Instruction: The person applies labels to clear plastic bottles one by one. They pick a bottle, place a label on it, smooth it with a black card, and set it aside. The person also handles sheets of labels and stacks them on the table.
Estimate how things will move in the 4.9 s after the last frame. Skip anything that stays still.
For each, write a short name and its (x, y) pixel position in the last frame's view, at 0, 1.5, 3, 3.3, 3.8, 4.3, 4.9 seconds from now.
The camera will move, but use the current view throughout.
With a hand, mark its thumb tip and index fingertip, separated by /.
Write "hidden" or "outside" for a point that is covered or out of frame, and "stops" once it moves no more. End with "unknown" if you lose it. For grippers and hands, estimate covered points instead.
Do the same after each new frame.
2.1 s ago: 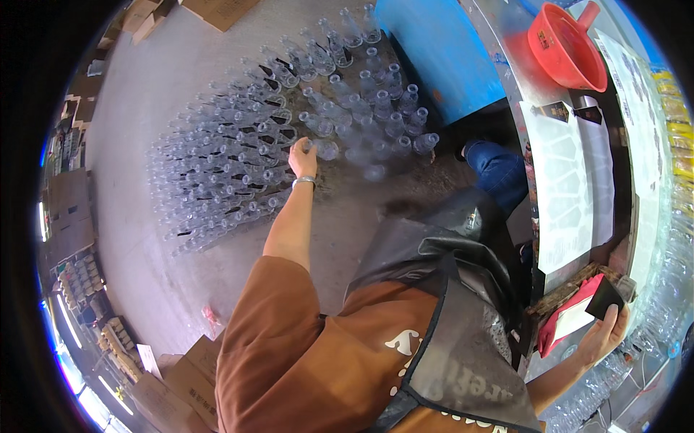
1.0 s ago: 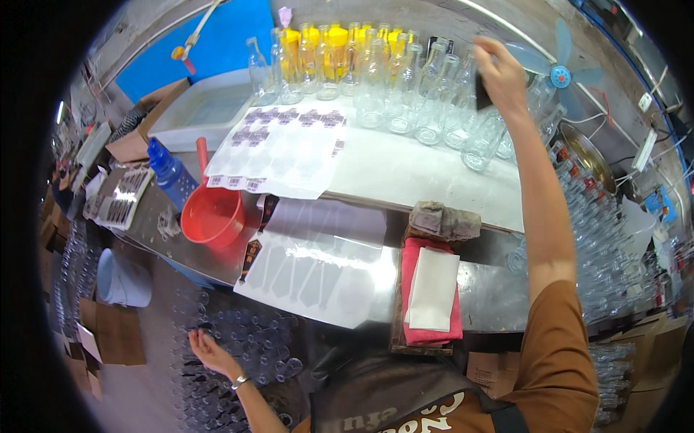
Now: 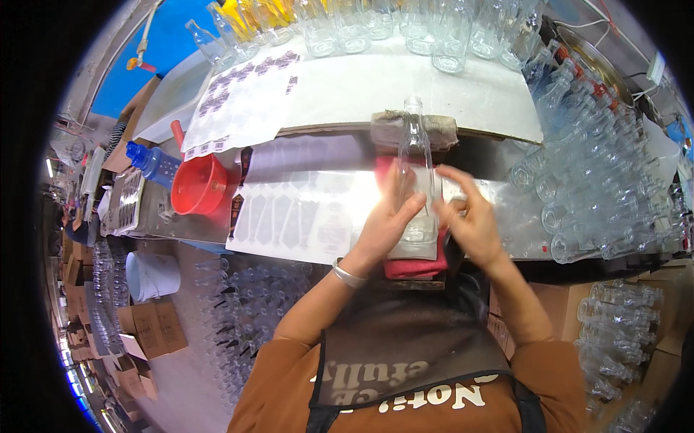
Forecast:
black smoothing card: hidden (484, 244) (463, 235) (453, 248) (455, 255) (457, 262) (459, 231)
clear bottle: (416, 179) (432, 173) (418, 178) stops
black tie-shaped label: (235, 210) (241, 230) (421, 197) stops
left hand: (420, 196)/(403, 159) (282, 229)/(260, 209) (418, 198)/(421, 167) (417, 188)/(419, 148) (420, 210)/(394, 161) (412, 209)/(397, 170) (412, 208)/(395, 170)
right hand: (440, 199)/(442, 168) (483, 198)/(475, 189) (448, 186)/(441, 169) (428, 202)/(434, 168) (438, 210)/(439, 182) (431, 211)/(435, 186) (439, 205)/(436, 186)

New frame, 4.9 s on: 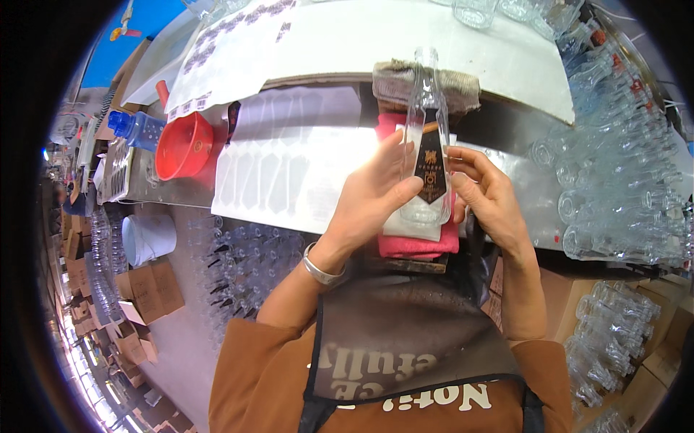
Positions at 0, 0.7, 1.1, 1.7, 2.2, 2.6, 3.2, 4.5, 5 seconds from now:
black smoothing card: (471, 212) (476, 171) (477, 172) (494, 137) (453, 86) (470, 66) (469, 184) (442, 87) (438, 155)
left hand: (418, 180)/(402, 132) (441, 135)/(416, 99) (429, 104)/(417, 100) (434, 115)/(417, 100) (438, 116)/(418, 98) (436, 109)/(417, 100) (424, 94)/(415, 102) (446, 170)/(414, 125) (431, 224)/(389, 144)
right hand: (452, 180)/(448, 155) (437, 102)/(447, 122) (441, 101)/(442, 131) (507, 112)/(495, 105) (454, 75)/(444, 54) (477, 56)/(471, 39) (466, 137)/(436, 101) (449, 87)/(435, 70) (439, 161)/(421, 145)

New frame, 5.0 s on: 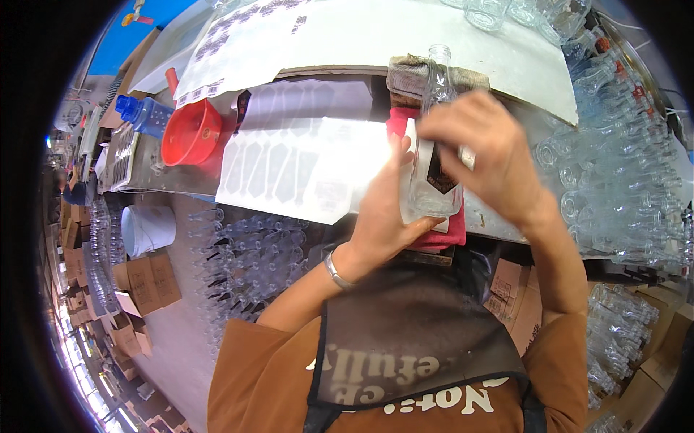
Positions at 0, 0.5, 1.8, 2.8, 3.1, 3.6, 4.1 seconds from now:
black smoothing card: (447, 146) (437, 167) (458, 110) hidden hidden hidden hidden
black tie-shaped label: (439, 168) (438, 146) (437, 155) (427, 146) stops
clear barcode label: hidden hidden hidden hidden (259, 1) (257, 15) (245, 64)
left hand: (437, 217)/(398, 137) (434, 216)/(405, 140) (428, 217)/(405, 143) (421, 214)/(407, 150) (332, 87)/(294, 45) (288, 29)/(268, 25) (256, 87)/(248, 63)
right hand: (448, 153)/(431, 136) (455, 180)/(444, 164) (465, 119)/(456, 101) (450, 207)/(459, 179) (486, 194)/(492, 172) (481, 185)/(484, 166) (474, 196)/(478, 170)

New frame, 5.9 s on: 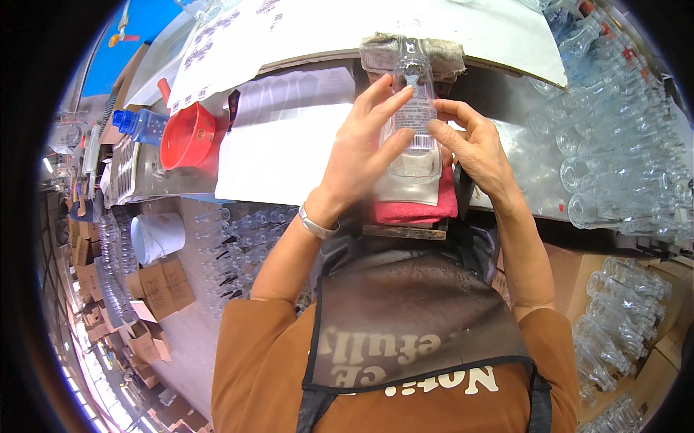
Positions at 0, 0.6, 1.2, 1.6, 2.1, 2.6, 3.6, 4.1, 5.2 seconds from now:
black smoothing card: hidden hidden hidden hidden (481, 157) (489, 145) (461, 66) (441, 58) (451, 119)
left hand: (411, 135)/(410, 90) (413, 139)/(411, 91) (414, 137)/(410, 89) (415, 139)/(411, 90) (417, 140)/(413, 91) (418, 140)/(412, 91) (419, 158)/(381, 81) (428, 185)/(360, 101) (400, 186)/(379, 123)
right hand: (431, 125)/(430, 108) (428, 124)/(431, 108) (428, 124)/(430, 107) (430, 128)/(430, 109) (504, 113)/(482, 120) (499, 122)/(476, 126) (467, 76)/(462, 46) (431, 84)/(417, 65) (466, 125)/(461, 102)

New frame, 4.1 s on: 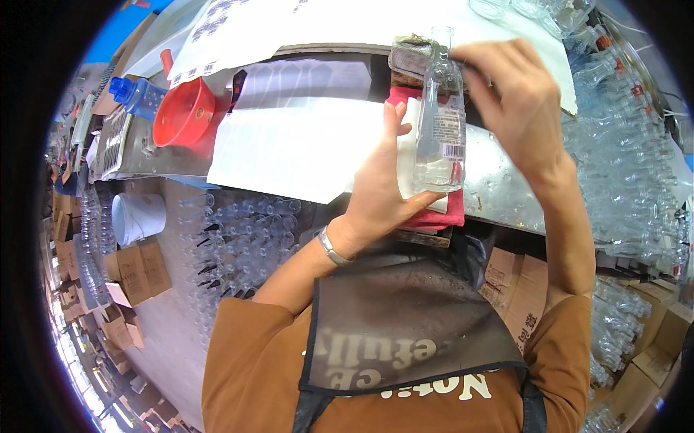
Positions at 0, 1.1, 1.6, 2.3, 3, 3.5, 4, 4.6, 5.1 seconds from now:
black smoothing card: (473, 71) (469, 131) (413, 118) (513, 75) (477, 52) (453, 34) (453, 51) (561, 46) outside
clear bottle: (441, 117) (429, 111) (435, 112) (428, 116) (206, 273) (274, 297) (279, 279) hidden hidden
clear bottle: hidden (494, 7) (494, 7) (494, 7) hidden hidden hidden hidden outside
clear barcode label: (449, 131) (424, 129) (432, 138) (427, 130) (215, 271) hidden hidden hidden hidden
left hand: (435, 192)/(384, 100) (407, 190)/(394, 125) (414, 191)/(377, 110) (439, 38)/(416, 10) (171, 279)/(164, 267) (266, 296)/(260, 299) (276, 281)/(269, 284) (214, 265)/(202, 267) (281, 132)/(269, 103)
right hand: (458, 95)/(450, 74) (483, 138)/(481, 116) (435, 115)/(434, 106) (511, 89)/(513, 79) (499, 55)/(492, 44) (467, 29)/(467, 25) (466, 42)/(466, 39) (562, 7)/(539, 2) outside

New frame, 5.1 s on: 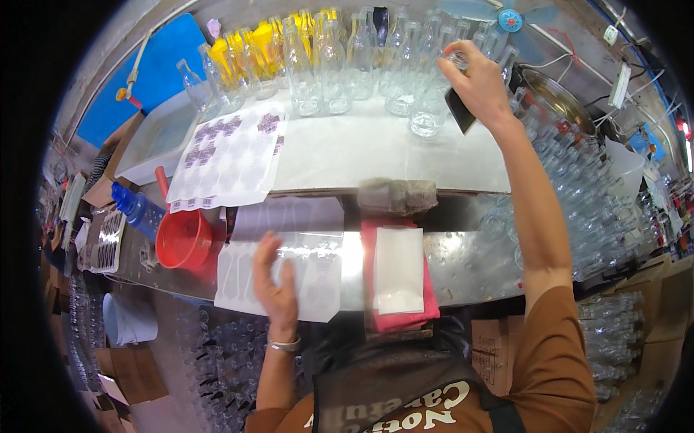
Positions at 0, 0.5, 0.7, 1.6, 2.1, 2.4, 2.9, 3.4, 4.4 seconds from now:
black smoothing card: (460, 109) (451, 225) hidden hidden hidden (464, 293) (468, 289) (467, 290) (461, 288)
clear bottle: (436, 100) (409, 225) (401, 238) stops
black tie-shaped label: (230, 220) (230, 220) (230, 220) (230, 220) (230, 220) (230, 215) (236, 254) (254, 285) (405, 256)
left hand: (285, 264)/(273, 239) (405, 246)/(393, 210) (401, 248)/(380, 219) (404, 273)/(381, 235) (404, 277)/(376, 237) (265, 242)/(235, 227) (255, 270)/(232, 257) (266, 312)/(257, 292) (402, 287)/(401, 272)
right hand: (443, 61)/(451, 50) (432, 177)/(426, 157) (420, 264)/(426, 234) (420, 275)/(419, 247) (426, 273)/(419, 251) (453, 257)/(445, 245) (462, 251)/(454, 242) (462, 249)/(454, 240) (453, 247)/(444, 234)

